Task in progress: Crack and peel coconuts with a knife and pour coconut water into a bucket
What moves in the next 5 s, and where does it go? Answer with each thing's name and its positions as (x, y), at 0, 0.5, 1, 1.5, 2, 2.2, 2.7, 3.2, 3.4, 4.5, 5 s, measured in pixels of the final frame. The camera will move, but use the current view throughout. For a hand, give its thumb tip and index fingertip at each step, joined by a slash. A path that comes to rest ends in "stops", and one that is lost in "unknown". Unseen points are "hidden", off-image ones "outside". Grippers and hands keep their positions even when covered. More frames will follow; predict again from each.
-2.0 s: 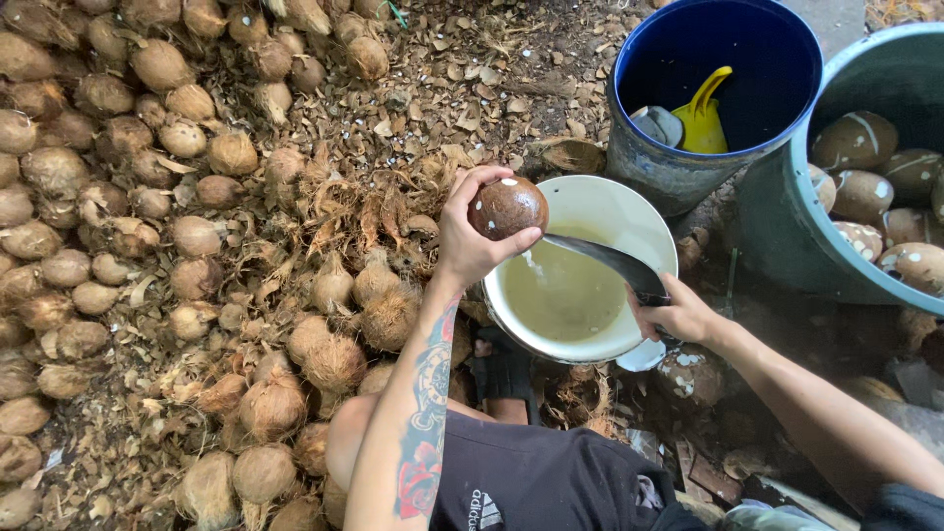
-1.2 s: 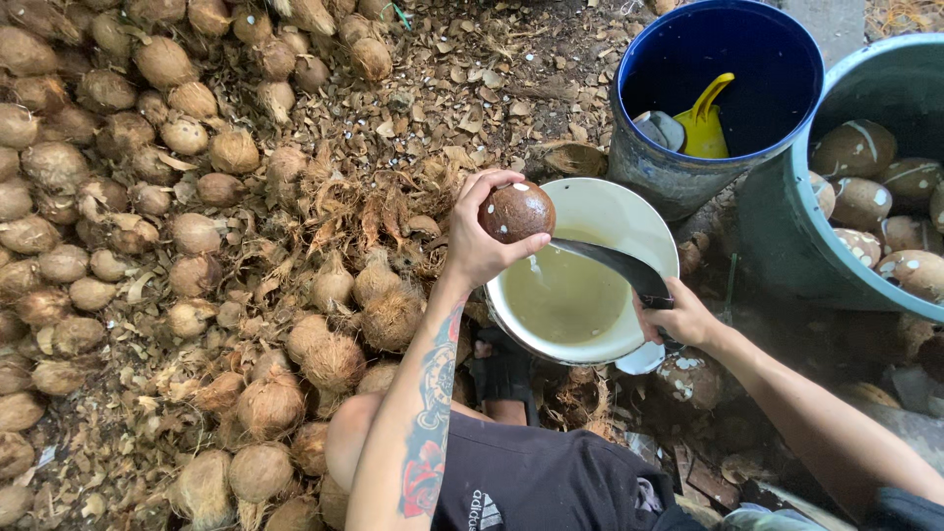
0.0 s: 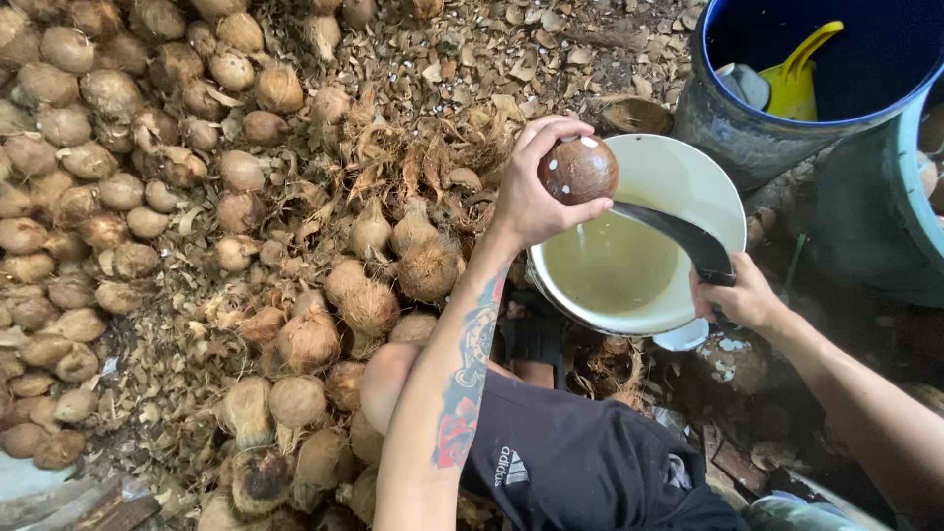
smooth brown peeled coconut: (578, 170) (586, 178) (458, 162) outside outside outside outside outside outside (386, 528) outside
curved knife with black handle: (687, 237) (683, 238) (660, 219) (544, 290) (411, 508) outside (443, 496) (449, 461) (428, 467) (445, 505) (445, 476)
left hand: (607, 212)/(587, 139) (612, 217)/(605, 148) (465, 145)/(449, 128) outside/(231, 518) outside outside/(358, 525) outside outside/(365, 523) outside outside/(367, 514) outside/(359, 518)
right hand: (698, 301)/(697, 310) (698, 301)/(696, 306) (670, 272)/(669, 278) (506, 273)/(523, 283) outside outside/(460, 528) (495, 493)/(483, 481) (492, 487)/(496, 476) (473, 503)/(476, 489) (496, 502)/(489, 491) (486, 504)/(490, 496)

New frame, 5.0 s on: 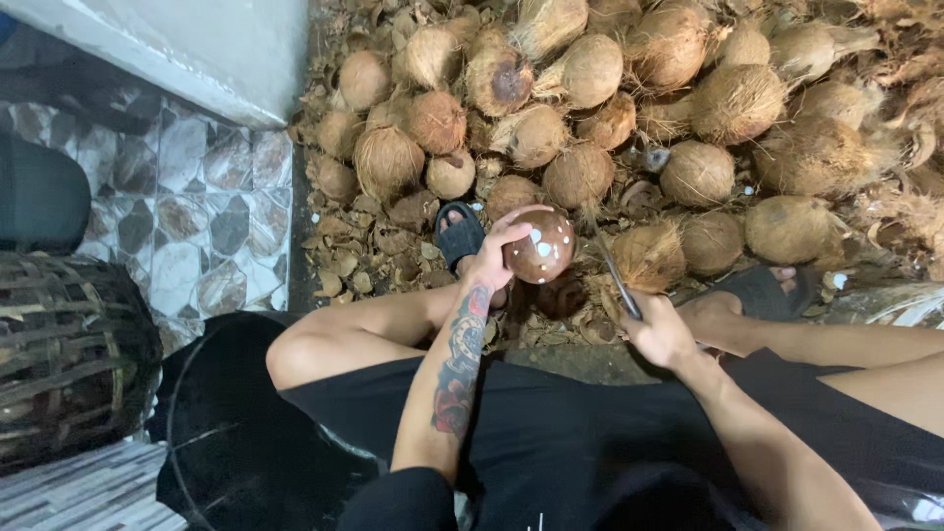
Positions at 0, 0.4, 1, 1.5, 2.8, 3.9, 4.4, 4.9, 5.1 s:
curved knife with black handle: (618, 277) (622, 274) (607, 290) (644, 259) (603, 267) (581, 285) (604, 200) (587, 200) (592, 196)
left hand: (533, 231)/(547, 208) (521, 227)/(542, 200) (521, 221)/(536, 224) (510, 206)/(553, 200) (494, 212)/(535, 216) (518, 214)/(535, 230) (509, 214)/(505, 233) (527, 221)/(520, 229) (529, 224)/(522, 232)
right hand: (617, 329)/(622, 330) (627, 325)/(633, 330) (623, 343)/(623, 334) (629, 314)/(631, 322) (612, 325)/(620, 317) (605, 338)/(608, 321) (611, 269)/(627, 244) (607, 254)/(618, 229) (609, 255)/(617, 228)

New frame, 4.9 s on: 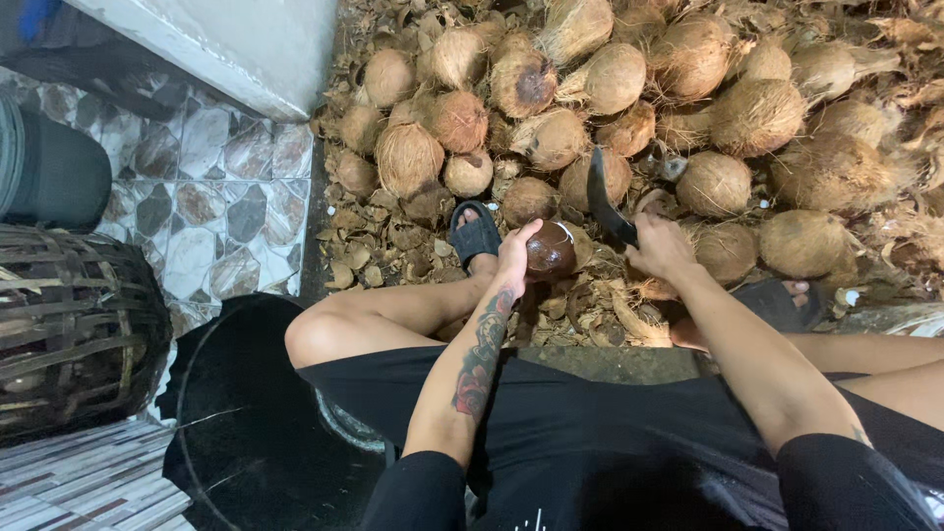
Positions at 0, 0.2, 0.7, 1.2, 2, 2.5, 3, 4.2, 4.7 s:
smooth brown peeled coconut: (550, 251) (549, 251) (550, 250) (552, 249) (237, 234) (299, 389) (371, 418) hidden hidden
curved knife with black handle: (605, 204) (610, 199) (618, 195) (618, 187) hidden hidden hidden (621, 194) (636, 194)
left hand: (546, 220)/(537, 229) (548, 224)/(540, 232) (547, 219)/(540, 227) (550, 218)/(543, 223) (186, 274)/(212, 251) (296, 376)/(291, 383) (382, 392)/(352, 418) unknown
right hand: (622, 258)/(634, 233) (625, 258)/(633, 233) (627, 250)/(639, 225) (626, 239)/(644, 217) (243, 192)/(241, 196) (304, 345)/(309, 340) (359, 343)/(363, 333) (664, 147)/(662, 153) (653, 249)/(668, 243)

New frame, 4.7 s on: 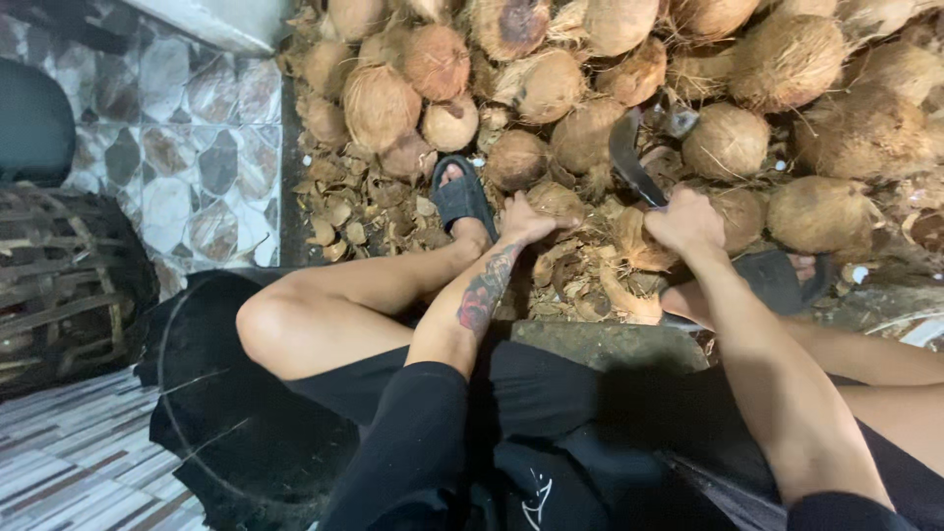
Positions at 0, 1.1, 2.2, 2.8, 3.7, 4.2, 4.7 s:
curved knife with black handle: (631, 162) (671, 213) (720, 179) (654, 235) (604, 296) (598, 299) (585, 287)
hairy tan coconut: (555, 208) (551, 215) (537, 207) (537, 210) (540, 215) (532, 216) (534, 219)
left hand: (576, 231)/(523, 204) (526, 196)/(544, 189) (497, 186)/(529, 182) (499, 191)/(528, 190) (521, 197)/(532, 195) (509, 195)/(526, 190) (523, 200)/(530, 193)
right hand: (644, 226)/(663, 217) (633, 272)/(636, 274) (660, 202)/(691, 175) (609, 304)/(620, 313) (595, 353)/(601, 367) (590, 359)/(596, 367) (587, 356)/(585, 337)

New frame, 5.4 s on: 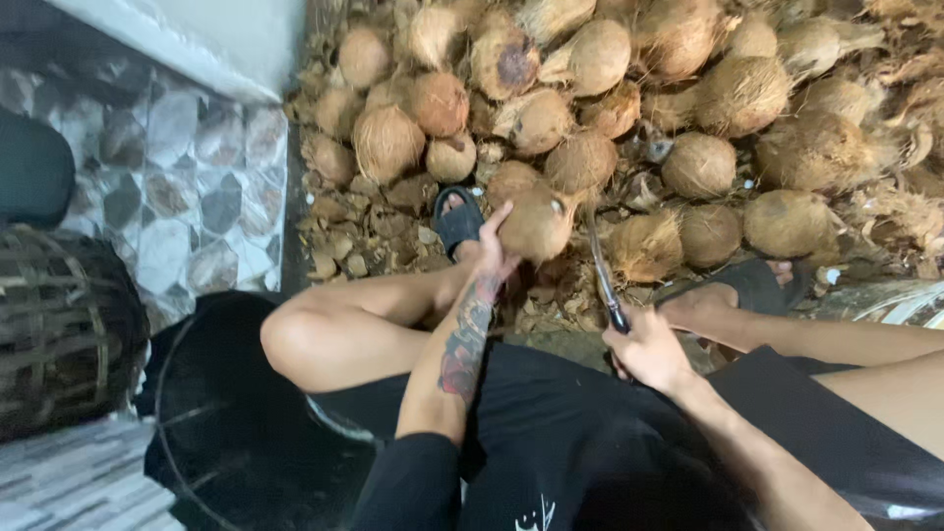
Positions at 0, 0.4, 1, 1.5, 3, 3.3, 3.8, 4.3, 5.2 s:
curved knife with black handle: (605, 280) (589, 299) (623, 283) (601, 305) (785, 449) (622, 286) (616, 298) (628, 313) (730, 385)
left hand: (512, 207)/(522, 208) (514, 206)/(516, 205) (501, 204)/(520, 204) (499, 199)/(518, 201) (507, 206)/(521, 218) (491, 199)/(520, 199) (501, 198)/(512, 204) (517, 199)/(529, 208) (522, 214)/(525, 220)
right hand: (606, 351)/(611, 365) (581, 341)/(594, 338) (607, 325)/(607, 329) (603, 348)/(611, 347) (617, 350)/(622, 350) (613, 347)/(624, 369) (615, 343)/(613, 344) (614, 349)/(617, 359) (595, 336)/(601, 346)

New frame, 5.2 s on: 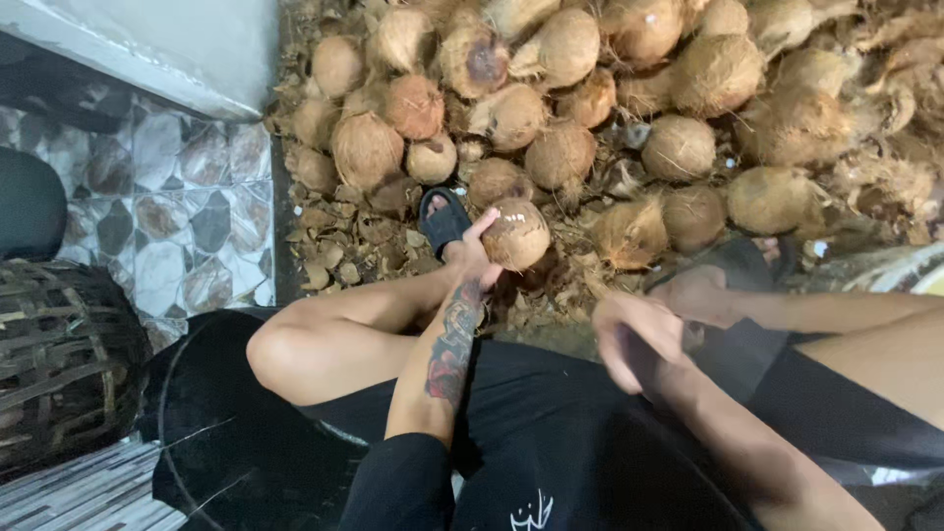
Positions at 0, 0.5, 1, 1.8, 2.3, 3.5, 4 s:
curved knife with black handle: (723, 361) (784, 407) (741, 266) (611, 304) (614, 305) (608, 255) (608, 318)
hairy tan coconut: (515, 235) (513, 236) (505, 223) (505, 232) (516, 235) (508, 209) (518, 222)
left hand: (504, 210)/(510, 216) (494, 210)/(493, 221) (479, 198)/(501, 202) (472, 199)/(494, 201) (501, 213)/(504, 229) (476, 195)/(501, 193) (493, 204)/(507, 198)
right hand: (585, 325)/(592, 335) (607, 324)/(607, 328) (610, 308)/(630, 254) (594, 326)/(602, 348) (614, 333)/(628, 345) (610, 318)/(616, 342) (585, 330)/(585, 320)

